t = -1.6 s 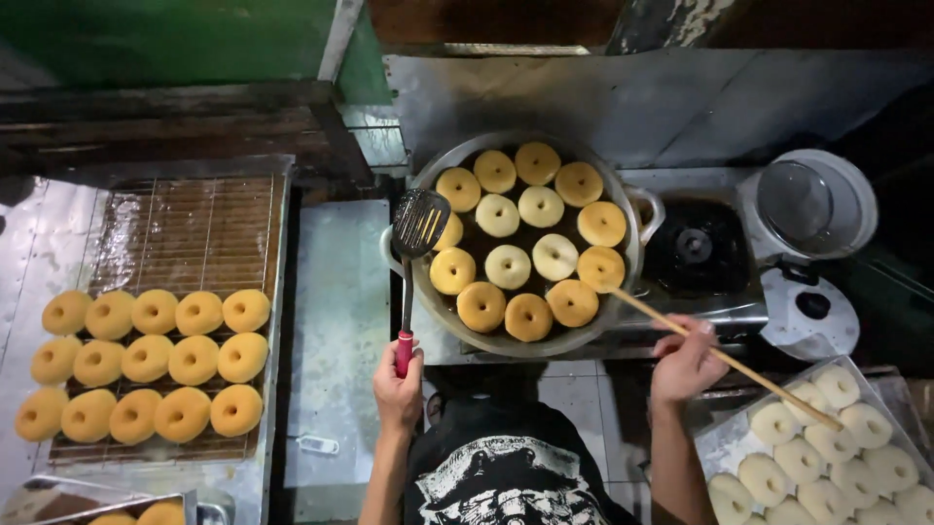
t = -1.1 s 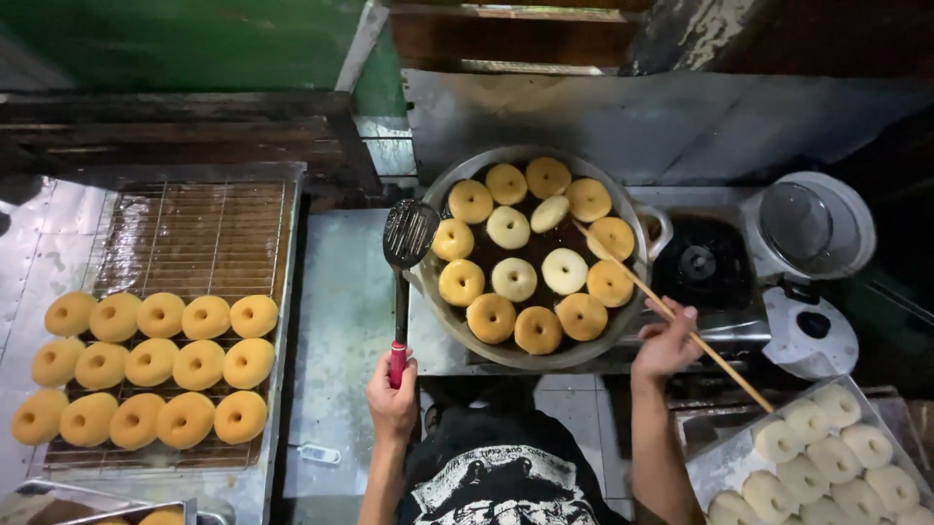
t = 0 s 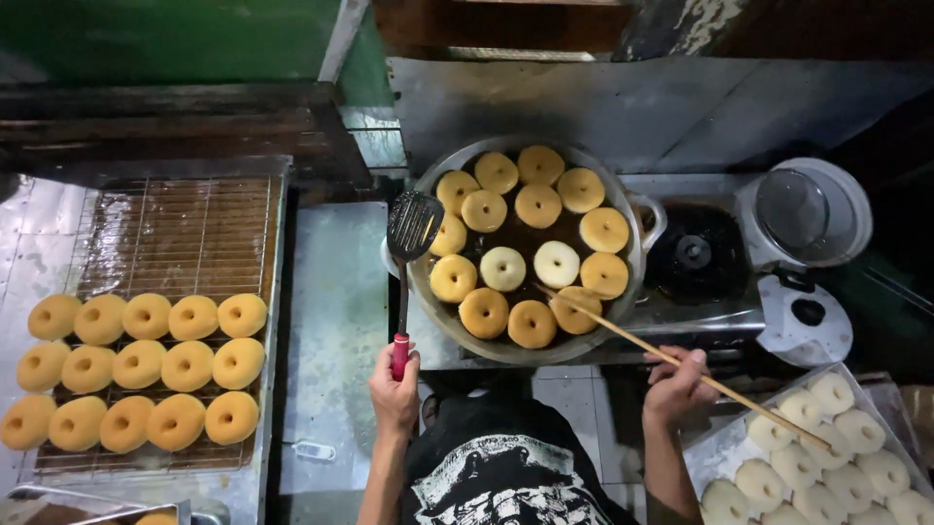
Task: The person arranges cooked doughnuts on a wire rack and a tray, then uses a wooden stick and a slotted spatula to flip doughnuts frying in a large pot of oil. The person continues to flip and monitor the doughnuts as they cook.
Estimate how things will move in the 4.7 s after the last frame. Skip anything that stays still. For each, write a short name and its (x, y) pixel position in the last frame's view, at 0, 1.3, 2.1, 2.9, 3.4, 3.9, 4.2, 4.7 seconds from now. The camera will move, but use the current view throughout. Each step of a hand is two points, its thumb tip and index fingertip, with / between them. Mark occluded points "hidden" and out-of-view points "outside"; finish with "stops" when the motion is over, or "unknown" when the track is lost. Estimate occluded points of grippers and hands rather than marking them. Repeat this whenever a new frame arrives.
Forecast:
black slotted spatula with red handle: (403, 281) (415, 277) (438, 257) (445, 234) (439, 253) (441, 252) (446, 269) (440, 280)
long wooden stick: (683, 366) (613, 342) (598, 334) (587, 314) (710, 399) (686, 390) (670, 370) (656, 366)
ring doughnut: (502, 268) (502, 268) (486, 246) (505, 275) stops
ring doughnut: (556, 264) (556, 264) (556, 264) (556, 264) (556, 264) (556, 264) (538, 251) (550, 257)
left hand: (415, 357)/(413, 348) (422, 353)/(423, 346) (425, 322)/(424, 315) (434, 286)/(433, 289) (426, 307)/(428, 318) (428, 317)/(428, 310) (429, 334)/(430, 327) (428, 350)/(427, 344)
right hand: (699, 353)/(662, 351) (619, 331)/(596, 323) (603, 325)/(581, 316) (584, 301)/(568, 295) (719, 386)/(697, 374) (696, 374)/(665, 367) (689, 363)/(658, 352) (653, 345)/(636, 338)

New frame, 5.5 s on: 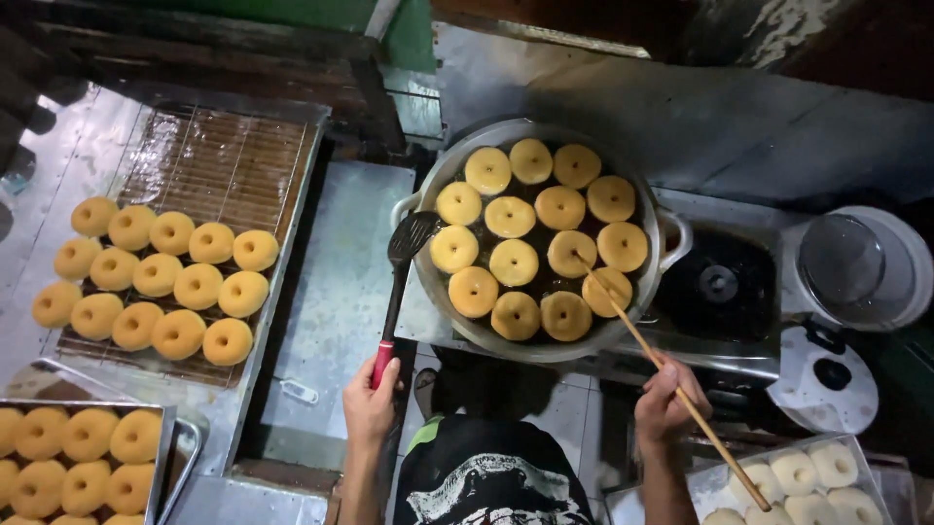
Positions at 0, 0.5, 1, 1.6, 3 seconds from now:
black slotted spatula with red handle: (397, 295) (333, 328) (334, 345) (345, 350) (325, 313)
long wooden stick: (671, 381) (604, 362) (360, 367) (358, 372) (343, 315)
left hand: (393, 362)/(395, 357) (337, 396)/(345, 396) (349, 385)/(358, 389) (374, 383)/(383, 382) (346, 375)/(323, 360)
right hand: (674, 367)/(649, 377) (620, 387)/(613, 366) (361, 387)/(355, 362) (364, 407)/(357, 390) (468, 398)/(467, 390)

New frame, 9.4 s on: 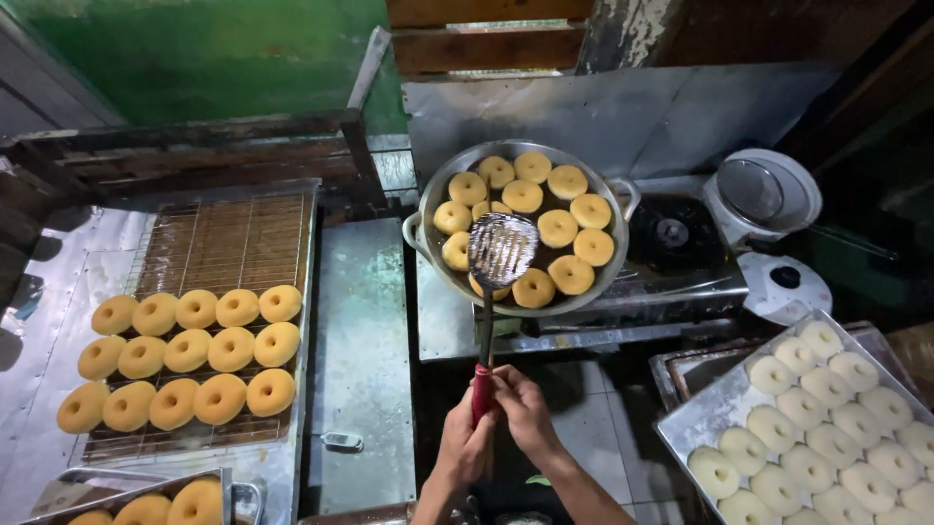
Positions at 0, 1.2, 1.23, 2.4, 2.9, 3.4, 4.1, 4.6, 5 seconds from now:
black slotted spatula with red handle: (487, 314) (422, 336) (421, 335) (443, 340) (422, 341) (341, 399) (214, 465) outside outside
long wooden stick: (489, 335) (567, 347) (565, 348) (583, 363) (520, 371) (446, 372) (275, 436) outside outside
paper-lined metal tray of doughnuts: (146, 508) (146, 508) (146, 508) (146, 508) (146, 508) (146, 508) (146, 508) (146, 508) outside
left hand: (494, 409)/(498, 399) (436, 401)/(443, 407) (436, 402)/(443, 408) (452, 403)/(452, 395) (438, 410)/(439, 404) (392, 447)/(402, 454) (294, 463)/(300, 462) outside outside
right hand: (493, 384)/(481, 381) (569, 378)/(560, 368) (567, 379)/(557, 370) (586, 386)/(568, 390) (529, 390)/(517, 403) (453, 385)/(444, 394) (263, 415)/(259, 430) (80, 434)/(59, 422) (130, 464)/(137, 456)

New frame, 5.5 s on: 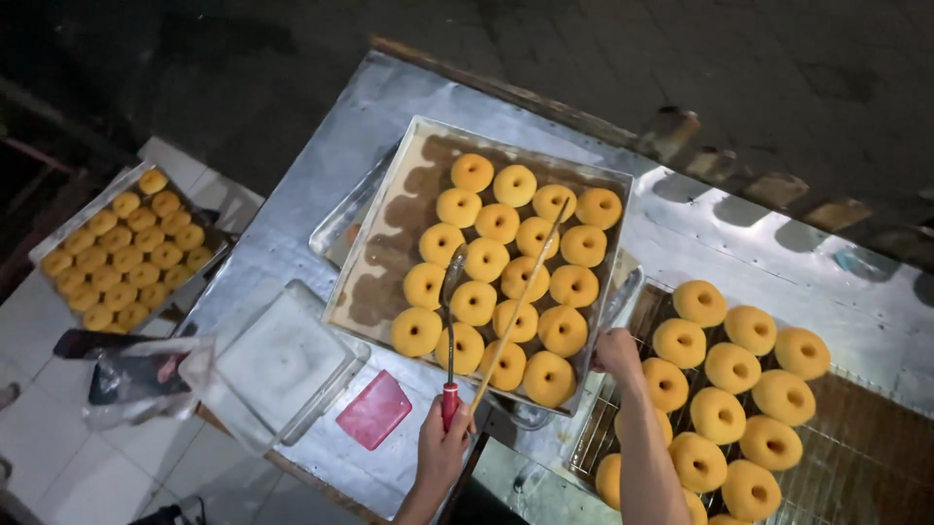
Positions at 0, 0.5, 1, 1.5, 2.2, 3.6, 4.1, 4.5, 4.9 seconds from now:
black slotted spatula with red handle: (450, 332) (407, 333) (297, 367) (123, 379) (185, 328) (431, 330) (486, 343) (451, 349) (443, 340)
long wooden stick: (518, 309) (474, 291) (357, 320) (195, 315) (258, 289) (495, 310) (554, 334) (519, 330) (513, 323)
paper-lined metal tray of doughnuts: (485, 262) (480, 232) stops
brown egg: hidden hidden (326, 243) (295, 282) (251, 338) (305, 329) stops
golden fried doughnut: (699, 303) (699, 303) (699, 303) (699, 303) (699, 303) (653, 282) stops
golden fried doughnut: (679, 343) (679, 343) (679, 343) (679, 343) (679, 343) (679, 343) (673, 338) (639, 326) (644, 324)
left hand: (465, 405)/(466, 419) (429, 404)/(435, 417) (336, 435)/(344, 432) (173, 436)/(184, 433) (225, 404)/(230, 411) (451, 405)/(452, 416) (490, 417)/(490, 429) (462, 427)/(464, 440) (455, 423)/(456, 434)
right hand: (594, 329)/(597, 358) (614, 299)/(602, 277) (450, 276)/(455, 261) (350, 245)/(347, 227) (271, 366)/(266, 343) (633, 292)/(659, 259) (645, 342)/(690, 325) (614, 334)/(663, 305) (617, 341)/(676, 315)

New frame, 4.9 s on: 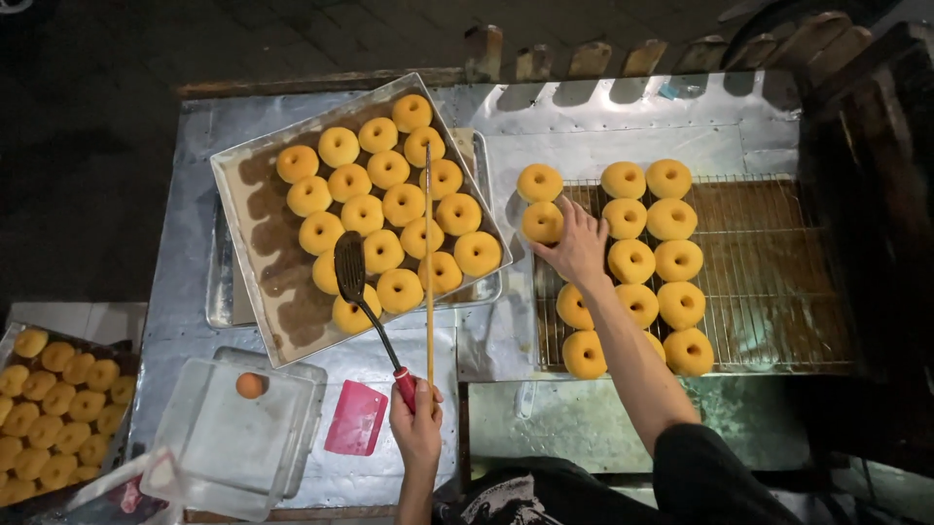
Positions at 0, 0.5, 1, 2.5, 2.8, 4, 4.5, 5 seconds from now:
black slotted spatula with red handle: (375, 321) (389, 323) (370, 331) (417, 328) (420, 329) (401, 295) (399, 300) (408, 302)
long wooden stick: (429, 274) (451, 279) (423, 284) (478, 283) (480, 285) (456, 253) (455, 257) (465, 260)
golden fried doughnut: (576, 305) (576, 305) (573, 303) (556, 308) stops
golden fried doughnut: (585, 353) (585, 353) (585, 353) (566, 359) (560, 355) stops
golden fried doughnut: (623, 179) (623, 179) (623, 179) (623, 179) (623, 179) (582, 180) stops
golden fried doughnut: (625, 217) (625, 217) (625, 217) (625, 217) (625, 217) (625, 217) (625, 217) (605, 214)
left hand: (423, 384)/(429, 393) (431, 390)/(436, 399) (419, 393)/(425, 401) (458, 396)/(464, 403) (462, 393)/(468, 400) (441, 352)/(446, 362) (442, 357)/(448, 367) (450, 361)/(455, 371)
right hand: (529, 247)/(564, 201) (540, 282)/(560, 241) (549, 303)/(580, 256) (559, 383)/(574, 334) (549, 377)/(566, 327) (576, 200)/(580, 160) (585, 204)/(598, 160) (589, 239)/(612, 199)

